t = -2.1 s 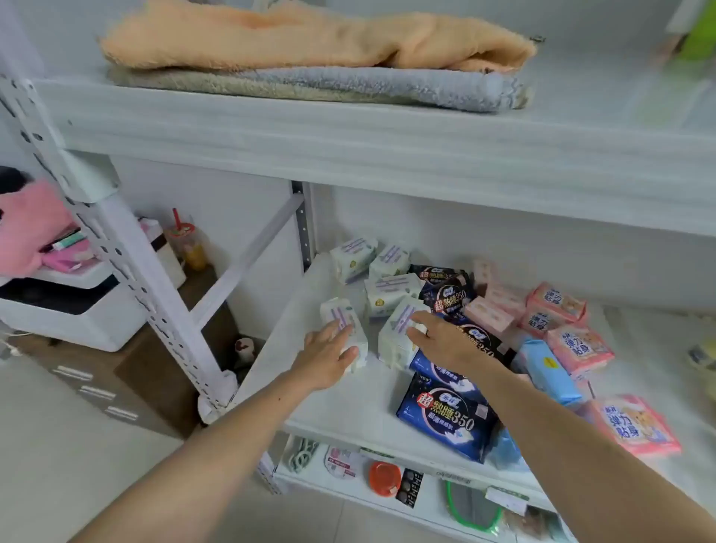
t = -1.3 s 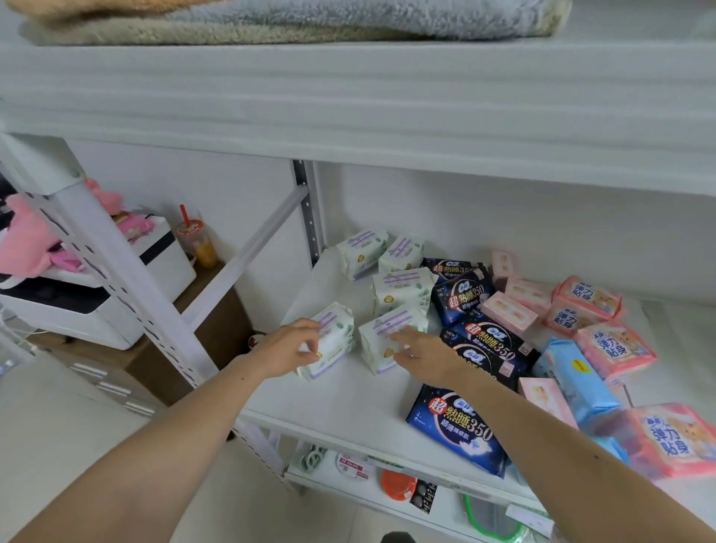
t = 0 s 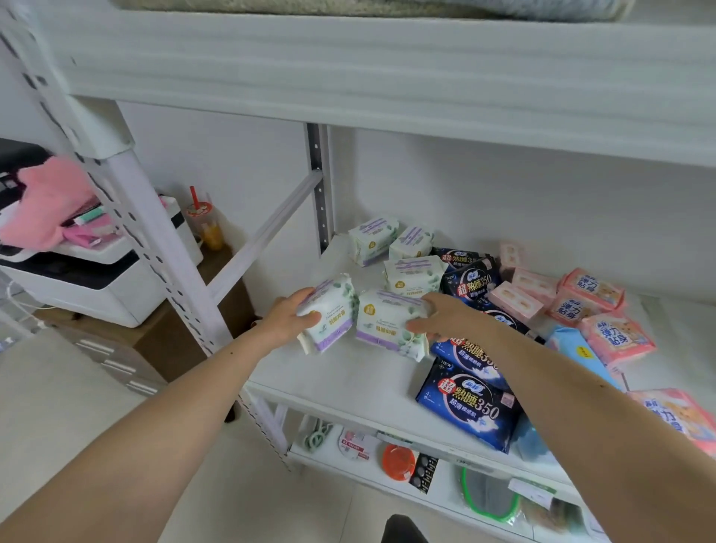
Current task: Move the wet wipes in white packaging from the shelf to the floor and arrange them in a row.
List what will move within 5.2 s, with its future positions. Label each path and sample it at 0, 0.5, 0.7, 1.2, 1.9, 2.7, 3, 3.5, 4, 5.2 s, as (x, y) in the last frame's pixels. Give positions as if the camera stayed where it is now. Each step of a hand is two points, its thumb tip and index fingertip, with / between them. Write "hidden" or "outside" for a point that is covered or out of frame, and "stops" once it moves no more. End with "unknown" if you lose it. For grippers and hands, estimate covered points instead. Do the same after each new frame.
white wet wipes pack: (329, 312) (397, 357) (487, 424) outside outside outside outside outside outside outside
white wet wipes pack: (393, 324) (477, 403) (584, 515) outside outside outside outside outside outside outside
left hand: (320, 316)/(314, 293) (384, 350)/(391, 324) (470, 415)/(481, 377) outside outside outside outside outside outside/(519, 533) outside
right hand: (409, 329)/(415, 312) (493, 413)/(527, 390) outside/(646, 530) outside outside outside outside outside outside outside

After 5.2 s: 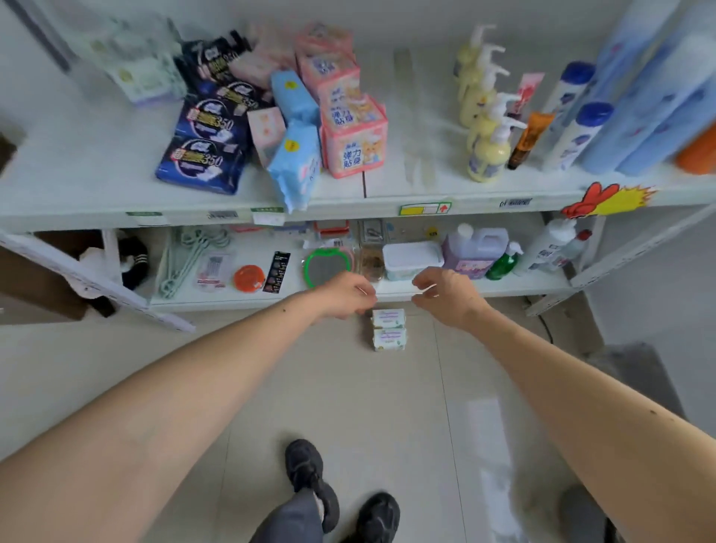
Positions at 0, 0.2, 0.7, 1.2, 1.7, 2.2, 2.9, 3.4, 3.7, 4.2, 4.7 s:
white wet wipes pack: (148, 78) (148, 78) (148, 78) (148, 78) (144, 72) (142, 79) (137, 94) (144, 101) (111, 112) (100, 122) (95, 122)
white wet wipes pack: (145, 39) (145, 39) (145, 39) (145, 39) (145, 39) (145, 39) (143, 41) (143, 48) (129, 55) (133, 72) (121, 56)
left hand: (376, 298)/(377, 296) (324, 265)/(328, 263) (71, 172)/(88, 166) (40, 102)/(48, 98) (87, 81)/(73, 67) (106, 83)/(83, 63) (76, 102)/(80, 59) (87, 97)/(80, 57) (55, 105)/(61, 69) (55, 122)/(54, 81) (42, 117)/(41, 71)
right hand: (416, 298)/(415, 285) (369, 261)/(370, 253) (158, 173)/(169, 154) (122, 89)/(135, 68) (135, 52)/(153, 41) (117, 29)/(143, 60) (144, 58)/(130, 38) (156, 44)/(137, 33) (140, 52)/(120, 47) (133, 76)/(131, 46) (109, 59)/(122, 26)

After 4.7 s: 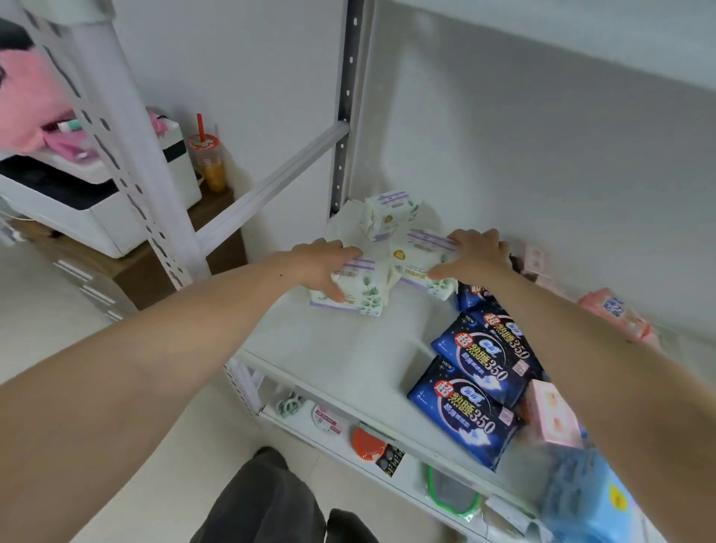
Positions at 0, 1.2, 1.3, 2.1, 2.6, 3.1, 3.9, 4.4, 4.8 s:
white wet wipes pack: (356, 286) outside outside outside outside outside outside stops
white wet wipes pack: (425, 261) outside outside outside outside outside outside stops
left hand: (344, 300)/(359, 253) outside outside outside outside outside outside outside outside
right hand: (428, 275)/(447, 244) outside outside outside outside outside outside outside outside

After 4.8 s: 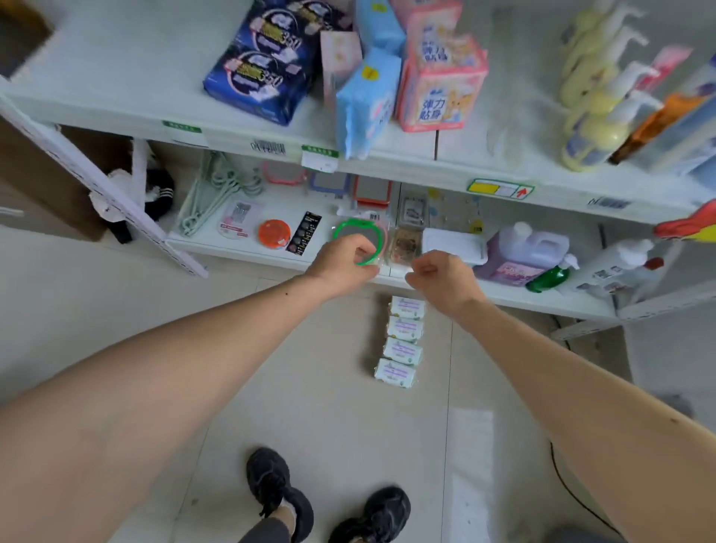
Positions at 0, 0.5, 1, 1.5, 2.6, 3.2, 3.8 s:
left hand: (377, 269)/(373, 254) (204, 102)/(205, 81) outside outside outside/(110, 6) (114, 3)/(110, 9) (105, 3)/outside
right hand: (411, 275)/(411, 266) (275, 116)/(282, 103) outside outside outside outside outside

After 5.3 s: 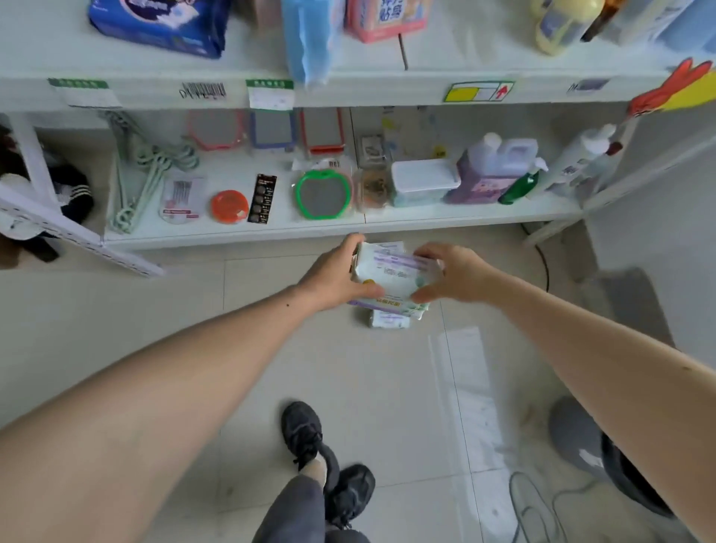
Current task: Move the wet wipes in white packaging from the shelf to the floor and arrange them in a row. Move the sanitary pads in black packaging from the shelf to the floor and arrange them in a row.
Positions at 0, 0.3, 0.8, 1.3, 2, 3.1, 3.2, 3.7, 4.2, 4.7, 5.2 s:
white wet wipes pack: (395, 279) (403, 307) (397, 343) stops
black and blue sanitary pad pack: (160, 20) (160, 20) (160, 20) (160, 20) (160, 20) (160, 20) (160, 20) (160, 20) (176, 11) (209, 36) (184, 38)
left hand: (386, 293)/(368, 244) (393, 318)/(382, 285) (393, 348)/(383, 329) (384, 338)/(366, 323) (384, 326)/(377, 326) (321, 200)/(325, 195) (285, 177)/(291, 173) outside outside outside outside
right hand: (412, 299)/(414, 257) (417, 327)/(418, 294) (404, 354)/(410, 332) (402, 338)/(413, 327) (411, 328)/(422, 321) (365, 210)/(369, 199) (338, 193)/(346, 181) outside outside (177, 5)/(200, 9) outside

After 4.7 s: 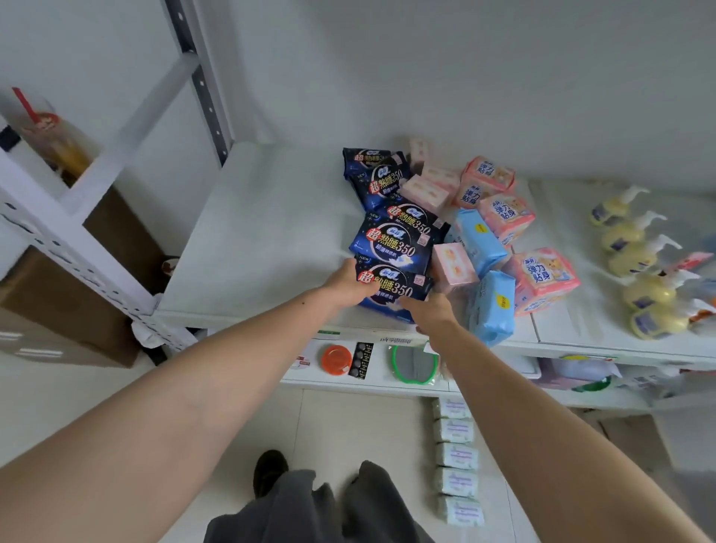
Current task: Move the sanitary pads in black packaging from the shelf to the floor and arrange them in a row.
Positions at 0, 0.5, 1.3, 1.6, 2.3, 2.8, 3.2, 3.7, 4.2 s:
black and blue sanitary pad pack: (392, 288) (369, 279) (382, 266) (382, 266) (368, 277) (355, 295) (357, 320) (409, 422) (538, 511)
black and blue sanitary pad pack: (393, 243) (393, 243) (396, 233) (397, 232) (387, 241) (375, 254) (400, 265) (487, 382) (656, 507)
left hand: (379, 286)/(365, 271) (354, 282)/(335, 258) (368, 258)/(355, 238) (370, 262)/(359, 238) (362, 278)/(352, 241) (346, 303)/(333, 253) (347, 340)/(339, 291) (404, 457)/(394, 409) outside/(534, 493)
right hand: (402, 301)/(413, 302) (383, 291)/(400, 281) (390, 274)/(411, 275) (396, 277)/(416, 275) (396, 253)/(406, 273) (392, 262)/(389, 267) (425, 272)/(424, 266) (523, 400)/(519, 386) (702, 524)/(688, 506)

